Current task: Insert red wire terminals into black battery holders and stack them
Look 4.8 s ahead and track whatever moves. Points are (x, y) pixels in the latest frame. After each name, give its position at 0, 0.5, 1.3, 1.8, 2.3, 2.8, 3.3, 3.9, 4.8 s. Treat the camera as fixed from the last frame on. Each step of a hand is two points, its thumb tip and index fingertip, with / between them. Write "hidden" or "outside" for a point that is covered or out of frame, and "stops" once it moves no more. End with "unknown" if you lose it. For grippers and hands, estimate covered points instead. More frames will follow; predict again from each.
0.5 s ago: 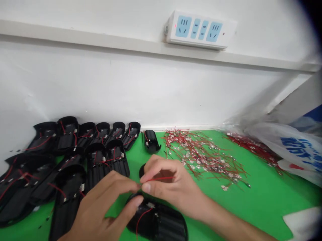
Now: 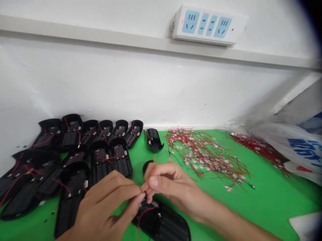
black battery holder: (164, 223) (164, 223) (164, 217) (165, 212) (159, 193) (158, 195) (158, 196) (160, 192) (162, 193)
red wire with metal terminal: (151, 171) (155, 177) (191, 219) (188, 215) (177, 214) (167, 212) (164, 210) (166, 200) (161, 203)
left hand: (136, 187)/(143, 200) (136, 190)/(145, 190) (149, 234)/(158, 222) outside/(156, 224) (153, 218)/(148, 208) (157, 220)/(150, 212) (157, 220)/(149, 217) (155, 216)/(146, 213) (154, 214)/(145, 214)
right hand: (148, 184)/(149, 193) (144, 178)/(153, 194) (178, 218)/(179, 232) (177, 211)/(179, 228) (168, 195)/(170, 208) (173, 201)/(167, 211) (178, 206)/(166, 213) (171, 197)/(169, 198) (175, 221)/(162, 195)

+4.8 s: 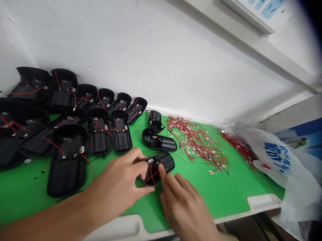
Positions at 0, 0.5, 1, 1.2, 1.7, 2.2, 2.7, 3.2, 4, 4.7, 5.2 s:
black battery holder: (157, 167) (158, 168) (158, 169) (157, 169) (161, 176) (158, 153) (85, 96) stops
black battery holder: (159, 141) (159, 141) (159, 141) (159, 141) (159, 141) (159, 141) (159, 141) (151, 150) (160, 171) (162, 171) (163, 171)
red wire with metal terminal: (154, 175) (154, 175) (154, 177) (153, 176) (156, 183) (148, 140) hidden hidden hidden hidden hidden
left hand: (148, 183)/(142, 182) (147, 184)/(141, 182) (148, 187)/(141, 184) (149, 187)/(141, 183) (150, 198)/(146, 188) (120, 142)/(130, 146) (148, 200)/(141, 202) (147, 175)/(156, 172) (145, 188)/(147, 184) (147, 187)/(150, 185) (148, 187)/(149, 186)
right hand: (165, 190)/(157, 169) (173, 179)/(165, 167) (168, 183)/(160, 171) (167, 183)/(160, 169) (177, 177)/(169, 165) (165, 156)/(164, 165) (114, 96)/(109, 90) (161, 169)/(150, 153) (178, 135)/(171, 135) (171, 137)/(169, 138) (165, 140)/(162, 138)

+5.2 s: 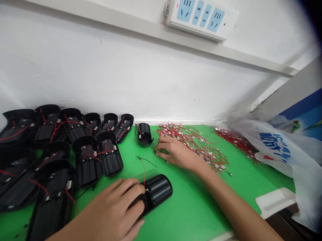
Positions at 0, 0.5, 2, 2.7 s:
black battery holder: (152, 193) (151, 195) (152, 196) (148, 199)
red wire with metal terminal: (157, 152) (158, 149) (161, 150) (147, 182)
left hand: (142, 213)/(143, 211) (142, 214)/(143, 213) (142, 217)/(144, 214) (130, 187)/(141, 192)
right hand: (157, 154)/(154, 152) (159, 151)/(157, 151) (168, 154)/(166, 155) (154, 182)/(149, 184)

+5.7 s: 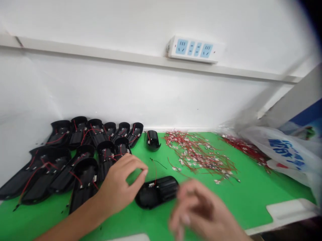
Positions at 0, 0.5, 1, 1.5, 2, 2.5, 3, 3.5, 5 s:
black battery holder: (157, 192) (157, 192) (157, 192) (157, 192) (156, 176) (149, 170) (147, 164) (150, 165) (152, 167)
red wire with metal terminal: hidden (148, 152) (148, 149) (156, 151) (168, 167) (158, 164) (159, 159) (162, 160) (156, 165)
left hand: (145, 170)/(148, 173) (152, 149)/(151, 155) (148, 149)/(143, 156) (150, 165)/(148, 161) (150, 192)/(147, 187) (149, 182)/(142, 176) (148, 175)/(145, 172) (149, 178)/(147, 172) (150, 181)/(148, 173)
right hand: (176, 219)/(169, 210) (150, 155)/(150, 154) (151, 150)/(152, 149) (153, 149)/(156, 157) (169, 163)/(171, 172) (157, 165)/(161, 174) (153, 161)/(156, 168) (156, 161)/(160, 169) (155, 167)/(157, 174)

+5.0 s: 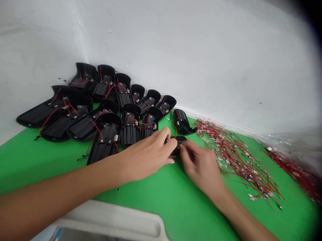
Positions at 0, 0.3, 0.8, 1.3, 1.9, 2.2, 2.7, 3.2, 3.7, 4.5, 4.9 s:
black battery holder: (176, 146) (177, 146) (178, 143) (177, 143) (176, 145) (175, 146) (178, 150) (178, 148) (176, 146) (171, 138) (171, 140)
red wire with metal terminal: (183, 147) (183, 147) (181, 145) hidden hidden hidden hidden hidden hidden (179, 144) (175, 145)
left hand: (171, 160)/(170, 151) (171, 159)/(169, 152) (174, 158)/(168, 153) (174, 158)/(171, 153) (168, 159)/(169, 151) (168, 160)/(175, 135) (167, 163)/(182, 142) (167, 161)/(182, 142) (168, 153)/(181, 137) (170, 149)/(168, 129) (169, 152)/(172, 132)
right hand: (181, 148)/(181, 156) (181, 148)/(182, 157) (181, 148)/(180, 155) (182, 149)/(178, 153) (180, 150)/(181, 158) (182, 149)/(182, 158) (184, 153)/(183, 160) (184, 153)/(179, 156) (183, 146)/(181, 151) (181, 145)/(175, 139) (178, 146)/(173, 143)

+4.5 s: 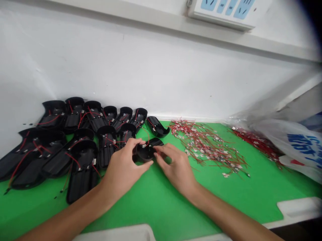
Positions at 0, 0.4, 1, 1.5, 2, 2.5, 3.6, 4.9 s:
black battery holder: (148, 150) (149, 152) (152, 153) (153, 154) (156, 156) (156, 157) (149, 152) (155, 153)
red wire with metal terminal: (155, 153) (153, 155) (164, 151) (165, 151) (163, 155) hidden hidden hidden
left hand: (149, 160)/(142, 143) (149, 163)/(147, 145) (150, 164)/(149, 146) (150, 165)/(151, 147) (148, 170)/(154, 153) (150, 170)/(156, 153) (149, 162)/(145, 148) (146, 169)/(151, 149)
right hand: (157, 154)/(151, 150) (155, 155)/(151, 154) (164, 149)/(163, 151) (161, 152)/(164, 157) (162, 156)/(161, 162) (162, 154)/(161, 159) (157, 163)/(149, 153) (157, 153)/(159, 143)

